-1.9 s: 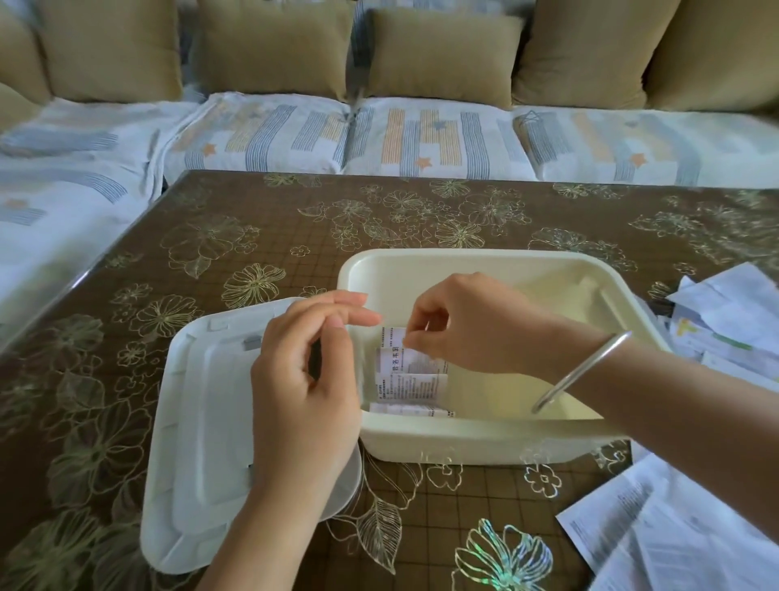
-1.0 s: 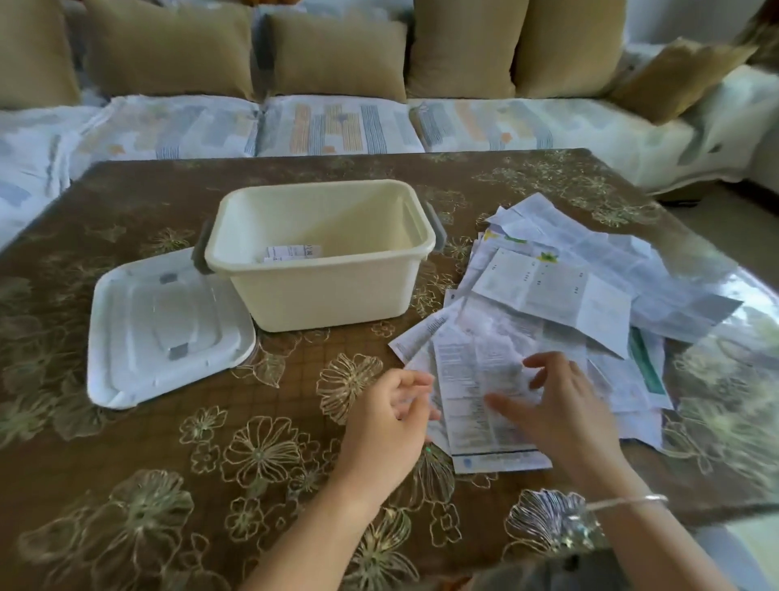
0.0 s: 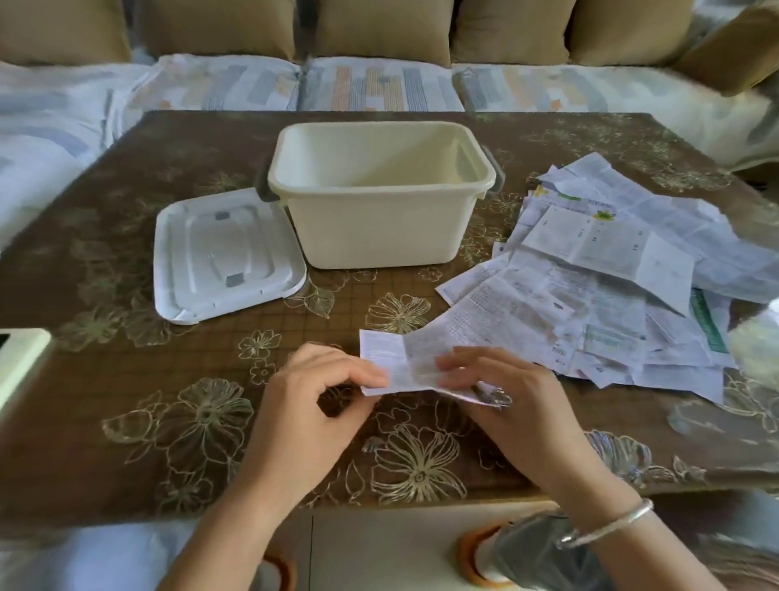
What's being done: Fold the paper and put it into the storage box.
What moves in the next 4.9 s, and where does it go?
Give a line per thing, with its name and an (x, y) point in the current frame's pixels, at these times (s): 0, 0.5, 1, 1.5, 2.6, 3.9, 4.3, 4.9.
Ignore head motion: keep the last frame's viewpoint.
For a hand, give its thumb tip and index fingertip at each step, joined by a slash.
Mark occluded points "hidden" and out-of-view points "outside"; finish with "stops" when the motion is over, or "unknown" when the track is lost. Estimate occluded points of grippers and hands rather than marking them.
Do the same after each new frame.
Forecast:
white leaflet with black stripe and blue dot: (420, 363) (411, 383) (402, 389) (404, 386) (378, 385) (374, 122) (341, 185) (335, 214)
left hand: (379, 395)/(388, 380) (377, 400)/(363, 402) (377, 407)/(354, 336) (384, 401)/(382, 378) (401, 411)/(362, 324) (269, 156)/(280, 154) (273, 146)/(290, 143) (266, 159)/(292, 155)
right hand: (449, 397)/(441, 386) (432, 387)/(456, 409) (418, 391)/(441, 334) (396, 374)/(447, 353) (406, 380)/(384, 394) (381, 99)/(387, 96) (332, 165)/(334, 164) (327, 203)/(327, 202)

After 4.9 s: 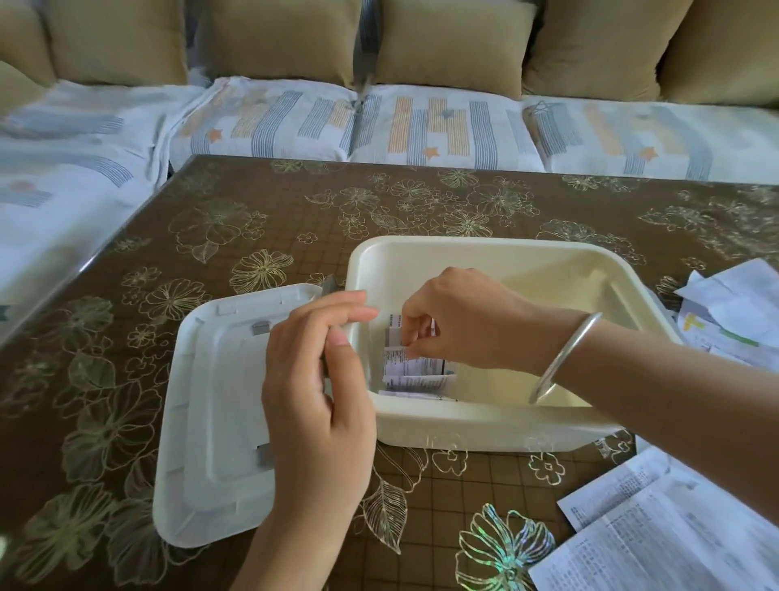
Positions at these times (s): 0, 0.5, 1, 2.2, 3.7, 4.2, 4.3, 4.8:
white leaflet with dark oval logo: (633, 548) (633, 548) outside outside outside outside outside outside
left hand: (332, 330)/(369, 311) (348, 361)/(372, 333) (614, 588)/(614, 550) outside outside outside outside outside
right hand: (403, 344)/(403, 341) (537, 305)/(526, 298) (712, 579)/(754, 541) outside outside outside outside outside

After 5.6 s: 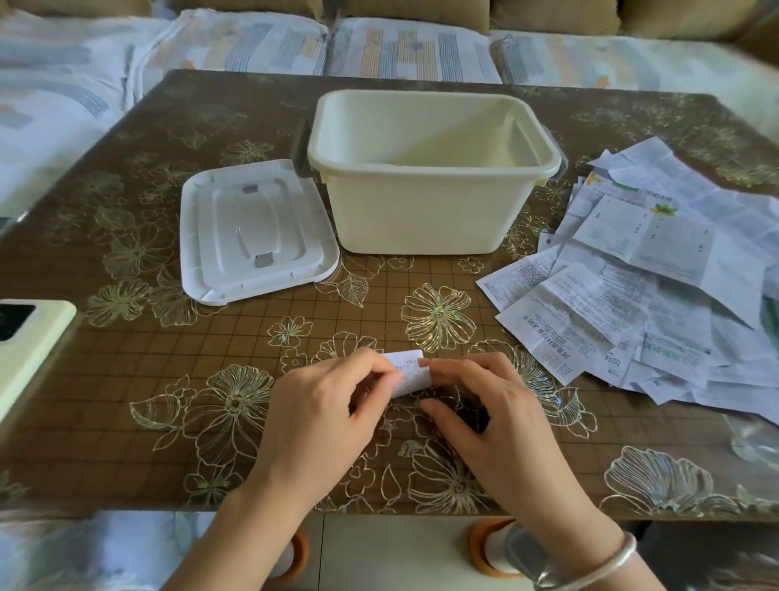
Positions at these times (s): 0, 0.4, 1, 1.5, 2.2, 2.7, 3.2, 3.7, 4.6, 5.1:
white leaflet with dark oval logo: (405, 372) (404, 375) (406, 286) (385, 150) (362, 201) stops
white leaflet with bold black heading: (549, 335) (549, 335) (549, 335) (549, 335) (549, 335) (549, 335) (549, 335) (517, 369) (437, 367) (422, 378)
small white paper slip: (595, 301) (595, 301) (595, 301) (595, 301) (595, 301) (595, 301) (595, 301) (545, 325) (507, 340) (507, 340)
left hand: (394, 367)/(388, 376) (397, 359)/(384, 354) (400, 261)/(408, 262) (320, 102)/(331, 100) (315, 114)/(331, 110) (307, 106)/(323, 104) (506, 240)/(521, 239) (478, 356)/(487, 325) (409, 394)/(399, 387) (397, 391)/(385, 381)
right hand: (423, 402)/(424, 366) (414, 379)/(422, 338) (427, 273)/(422, 285) (390, 145)/(389, 145) (361, 198)/(367, 194) (376, 142)/(383, 148) (558, 297)/(578, 269) (534, 365)/(529, 332) (470, 398)/(466, 385) (449, 392)/(464, 351)

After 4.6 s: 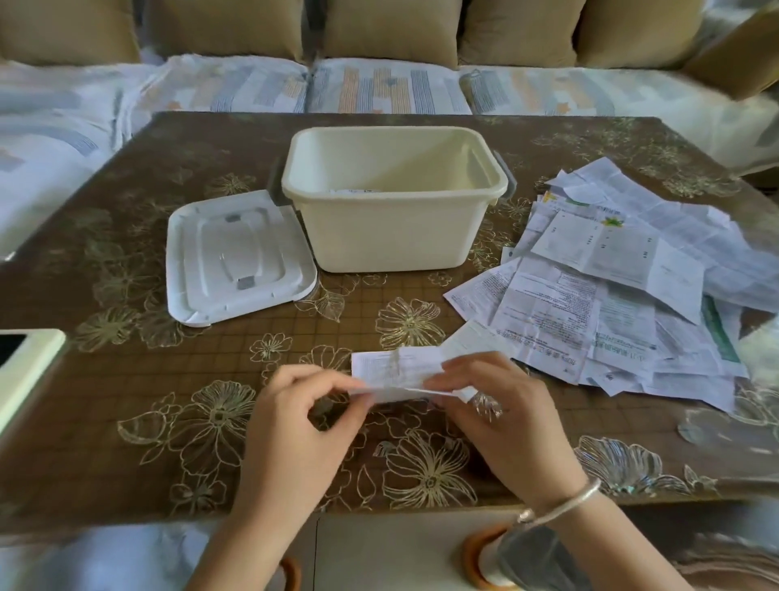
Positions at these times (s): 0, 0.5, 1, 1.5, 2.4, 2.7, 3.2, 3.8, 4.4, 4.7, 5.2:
white leaflet with bold black heading: (408, 373) (396, 385) (401, 387) (400, 386) (372, 389) (368, 380) (389, 200) (347, 202) (339, 215) stops
left hand: (376, 395)/(369, 391) (370, 397)/(359, 388) (377, 393)/(382, 370) (401, 405)/(398, 354) (379, 415)/(374, 361) (386, 407)/(374, 342) (322, 183)/(331, 193) (303, 139)/(317, 153) (291, 142)/(310, 152) (269, 132)/(291, 141) (440, 328)/(450, 314)
right hand: (436, 398)/(431, 386) (419, 396)/(431, 356) (408, 379)/(433, 342) (440, 357)/(446, 347) (418, 373)/(398, 357) (368, 385)/(381, 344) (394, 193)/(397, 196) (345, 192)/(348, 187) (338, 206)/(342, 198) (375, 145)/(378, 143) (464, 335)/(480, 312)

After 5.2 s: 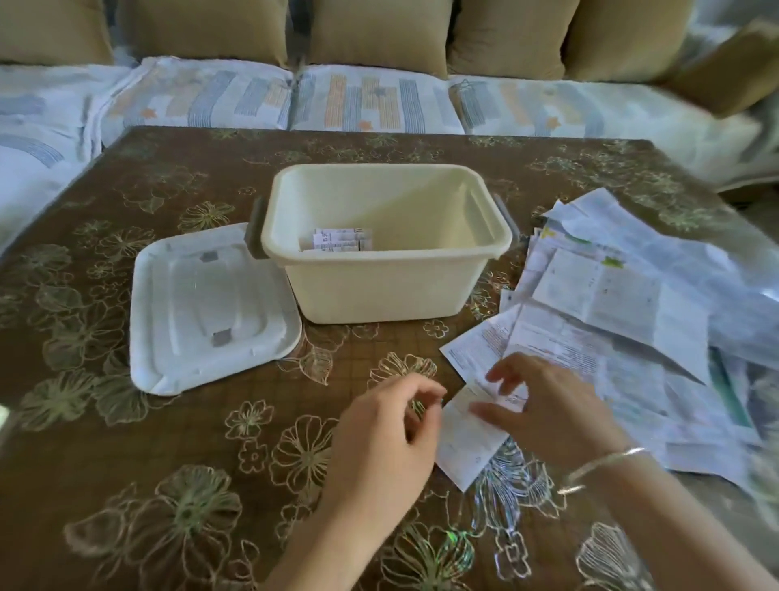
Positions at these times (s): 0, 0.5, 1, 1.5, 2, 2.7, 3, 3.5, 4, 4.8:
small white paper slip: (469, 435) (469, 431) (436, 403) (423, 329) (355, 208) (331, 269) (329, 264) hidden hidden hidden
long white leaflet with bold Chinese title: (560, 347) (560, 347) (560, 347) (560, 347) (560, 347) (560, 347) (560, 347) (560, 347) (547, 378) (482, 442)
left hand: (440, 403)/(451, 386) (444, 430)/(435, 375) (409, 412)/(413, 418) (397, 342)/(403, 336) (263, 180)/(280, 184) (266, 189)/(283, 191) (261, 191)/(279, 194) (360, 221)/(376, 227) (462, 364)/(476, 372) (452, 414)/(440, 377)
right hand: (465, 405)/(482, 375) (462, 427)/(486, 422) (464, 393)/(466, 353) (442, 343)/(434, 312) (357, 189)/(354, 188) (332, 258)/(340, 254) (328, 254)/(334, 244) (452, 202)/(450, 204) (531, 385)/(540, 332) (525, 395)/(521, 368)

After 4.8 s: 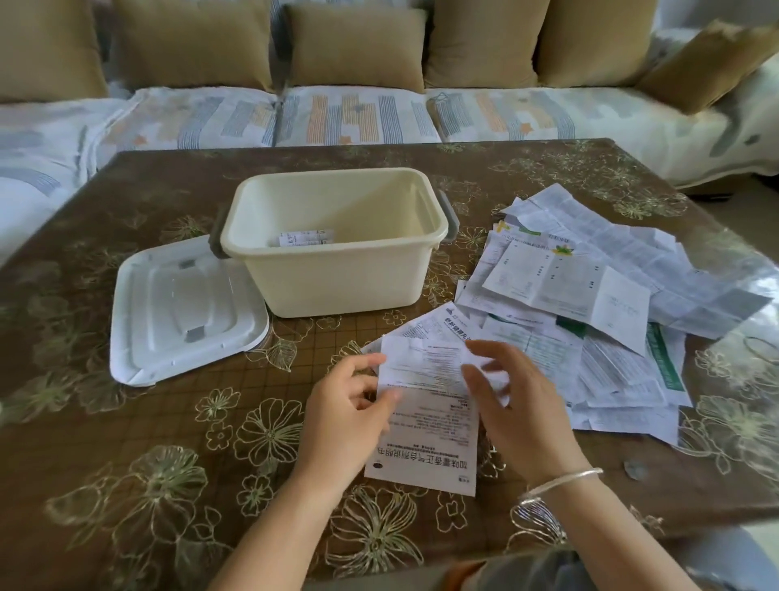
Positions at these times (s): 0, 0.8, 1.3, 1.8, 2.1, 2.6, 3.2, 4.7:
long white leaflet with bold Chinese title: (426, 412) (346, 424) (351, 417) (353, 417) (348, 408) (362, 444) (363, 446) (334, 459)
left hand: (398, 388)/(388, 356) (296, 455)/(293, 461) (310, 451)/(281, 393) (335, 463)/(338, 418) (332, 453)/(329, 430) (328, 457)/(319, 430) (341, 469)/(338, 447) (305, 493)/(305, 472)
right hand: (461, 366)/(462, 344) (371, 457)/(376, 451) (367, 438)/(382, 389) (344, 466)/(351, 432) (358, 430)/(363, 430) (369, 454)/(375, 412) (364, 449)/(373, 415) (316, 484)/(323, 450)

